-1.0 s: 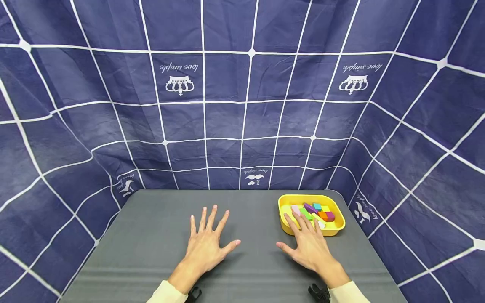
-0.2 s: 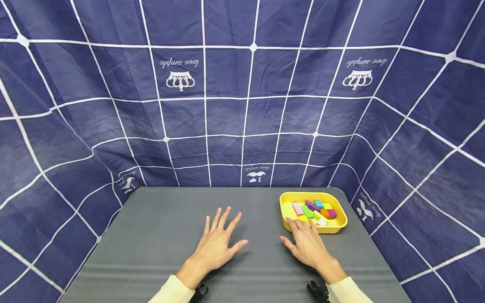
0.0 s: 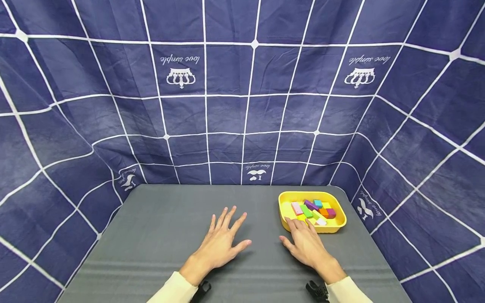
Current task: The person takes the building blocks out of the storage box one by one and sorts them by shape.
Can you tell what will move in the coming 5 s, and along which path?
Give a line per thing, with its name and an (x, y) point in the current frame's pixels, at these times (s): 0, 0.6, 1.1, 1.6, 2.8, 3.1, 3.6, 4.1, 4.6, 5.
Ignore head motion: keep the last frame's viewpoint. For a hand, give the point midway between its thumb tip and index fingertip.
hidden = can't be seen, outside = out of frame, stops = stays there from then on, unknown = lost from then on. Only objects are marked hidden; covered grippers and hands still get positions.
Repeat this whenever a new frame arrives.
yellow plastic storage box: (312, 210) (306, 215) (299, 219) (292, 222) (254, 236) (251, 238) stops
lime yellow rectangular block: (318, 215) (312, 219) (305, 223) (299, 226) (265, 238) (262, 239) stops
purple rectangular block: (311, 205) (304, 208) (298, 212) (292, 215) (260, 227) (258, 228) stops
green rectangular block: (306, 210) (300, 215) (293, 219) (287, 221) (253, 233) (251, 235) stops
pink rectangular block: (296, 208) (291, 213) (284, 216) (277, 218) (244, 231) (241, 233) stops
left hand: (246, 230) (264, 235) (267, 240) (258, 240) (224, 251) (231, 243) (236, 238) (232, 237) stops
right hand: (282, 232) (277, 236) (270, 241) (265, 244) (275, 232) (271, 233) (270, 231) (259, 243) (257, 251) (255, 249)

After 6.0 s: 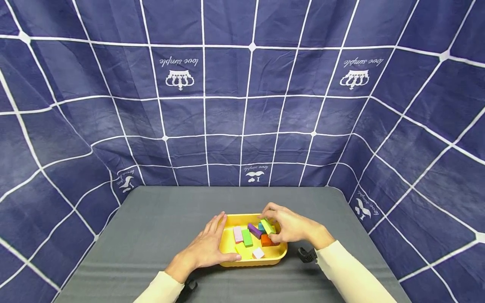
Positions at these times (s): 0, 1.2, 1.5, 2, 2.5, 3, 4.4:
lime yellow rectangular block: (268, 226) (291, 222) (290, 225) stops
right hand: (262, 232) (287, 227) (286, 229) (285, 225) (270, 216) (253, 229) (248, 239)

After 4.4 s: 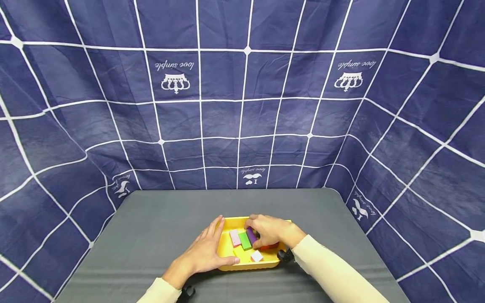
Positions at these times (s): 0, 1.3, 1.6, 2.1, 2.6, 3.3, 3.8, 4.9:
purple rectangular block: (252, 236) (253, 232) (254, 230) (260, 228) (267, 226) (284, 222) (297, 221) (299, 227)
right hand: (246, 242) (248, 238) (249, 236) (256, 233) (262, 231) (282, 226) (295, 224) (296, 231)

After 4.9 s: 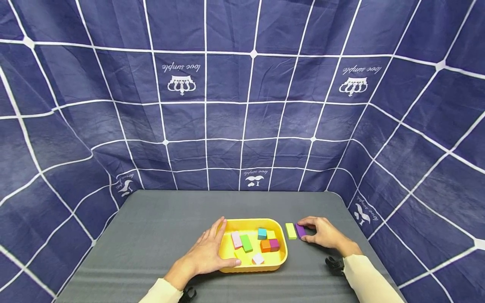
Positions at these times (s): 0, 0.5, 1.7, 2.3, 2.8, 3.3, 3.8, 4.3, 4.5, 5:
green rectangular block: (246, 243) (246, 243) (246, 243) (246, 243) (246, 243) (247, 243) (247, 242) (249, 239) (250, 237) (256, 234)
left hand: (230, 244) (231, 243) (231, 243) (228, 234) stops
right hand: (298, 234) (298, 234) (285, 224) (261, 234) (245, 243) (242, 250) (242, 249) (244, 244) (245, 241) (251, 237)

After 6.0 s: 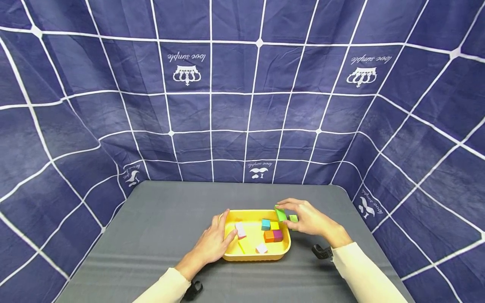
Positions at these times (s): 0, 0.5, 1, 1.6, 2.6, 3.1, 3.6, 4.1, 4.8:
green rectangular block: (281, 215) (292, 215) (303, 216) (311, 219) (314, 223) stops
right hand: (279, 218) (290, 217) (301, 218) (310, 222) (313, 228) (312, 229) (311, 228) (308, 223) (285, 219)

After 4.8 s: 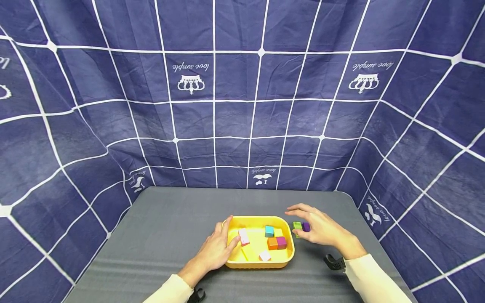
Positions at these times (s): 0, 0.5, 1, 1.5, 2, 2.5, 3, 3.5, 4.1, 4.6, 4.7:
right hand: (288, 225) (271, 229) (261, 233) (255, 234) (249, 237) (245, 240) (243, 243) (242, 246) (244, 247) stops

